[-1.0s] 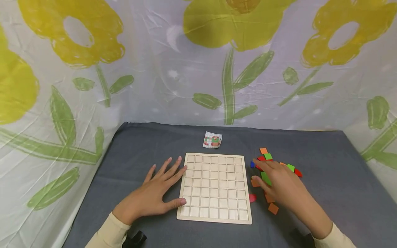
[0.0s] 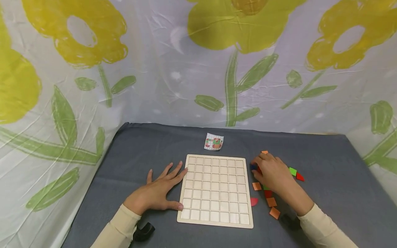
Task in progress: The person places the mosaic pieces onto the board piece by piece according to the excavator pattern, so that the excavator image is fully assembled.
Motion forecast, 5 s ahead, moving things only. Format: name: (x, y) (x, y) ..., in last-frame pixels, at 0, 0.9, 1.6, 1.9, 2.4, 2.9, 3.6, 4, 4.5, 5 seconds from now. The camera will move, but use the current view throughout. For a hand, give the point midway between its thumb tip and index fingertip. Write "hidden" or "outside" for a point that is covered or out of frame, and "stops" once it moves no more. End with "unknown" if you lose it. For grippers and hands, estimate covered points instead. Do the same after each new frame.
blue semicircle tile: (252, 167) (243, 178) stops
orange square tile: (257, 186) (257, 186) (257, 186) (257, 186) (257, 186) (255, 186) (257, 186) (249, 185) (242, 187) (241, 187)
right hand: (247, 168) (237, 178) (236, 179) (241, 177) (249, 185) (248, 189) (251, 186) (243, 185) (238, 189) (236, 188)

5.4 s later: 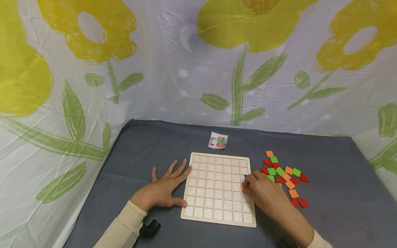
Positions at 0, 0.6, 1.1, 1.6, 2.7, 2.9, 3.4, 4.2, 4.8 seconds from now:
green square tile: (272, 172) (272, 172) (272, 172) (272, 171) (273, 177) (272, 177) (245, 177) (236, 176) (236, 177)
right hand: (239, 188) (241, 188) (262, 173) (266, 172) (268, 179) (267, 178) (241, 177) (232, 177) (232, 178)

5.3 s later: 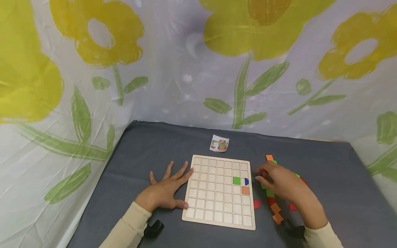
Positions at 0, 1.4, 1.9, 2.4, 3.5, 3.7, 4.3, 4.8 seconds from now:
green square tile: hidden (262, 184) (262, 184) (246, 184) (237, 188) stops
right hand: (251, 177) (256, 185) (255, 182) (239, 184) (232, 188) (231, 188) (236, 185) (263, 186)

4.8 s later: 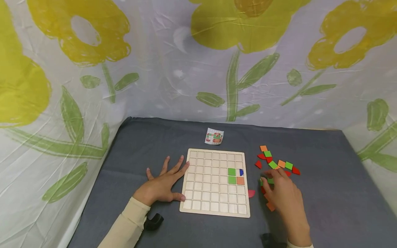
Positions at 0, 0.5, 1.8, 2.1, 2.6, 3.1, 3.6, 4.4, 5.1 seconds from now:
green square tile: (262, 183) (264, 182) (252, 177) (239, 176) (224, 178) stops
right hand: (256, 177) (259, 182) (247, 178) (234, 177) (220, 179) (218, 180) (218, 180) (252, 173) (263, 179)

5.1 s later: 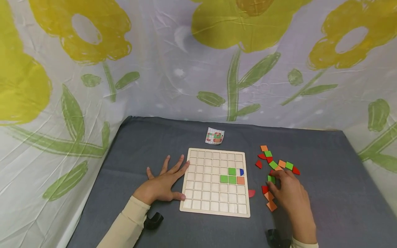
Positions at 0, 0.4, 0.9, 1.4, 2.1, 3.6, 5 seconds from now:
green square tile: (271, 179) (270, 180) (264, 176) (232, 176) (217, 177) stops
right hand: (263, 179) (263, 179) (258, 176) (226, 175) (211, 177) (209, 178) (225, 170)

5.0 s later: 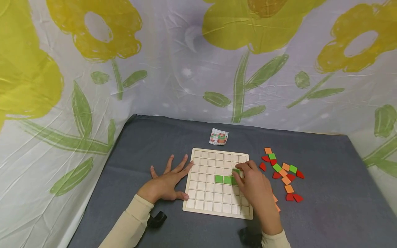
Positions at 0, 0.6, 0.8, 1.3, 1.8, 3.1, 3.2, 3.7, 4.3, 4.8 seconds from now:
green square tile: (277, 167) (277, 167) (277, 167) (276, 167) (274, 170) (236, 169) (233, 169) (221, 171) stops
right hand: (229, 171) (267, 164) (273, 164) (271, 168) (266, 170) (229, 167) (225, 168) (215, 170) stops

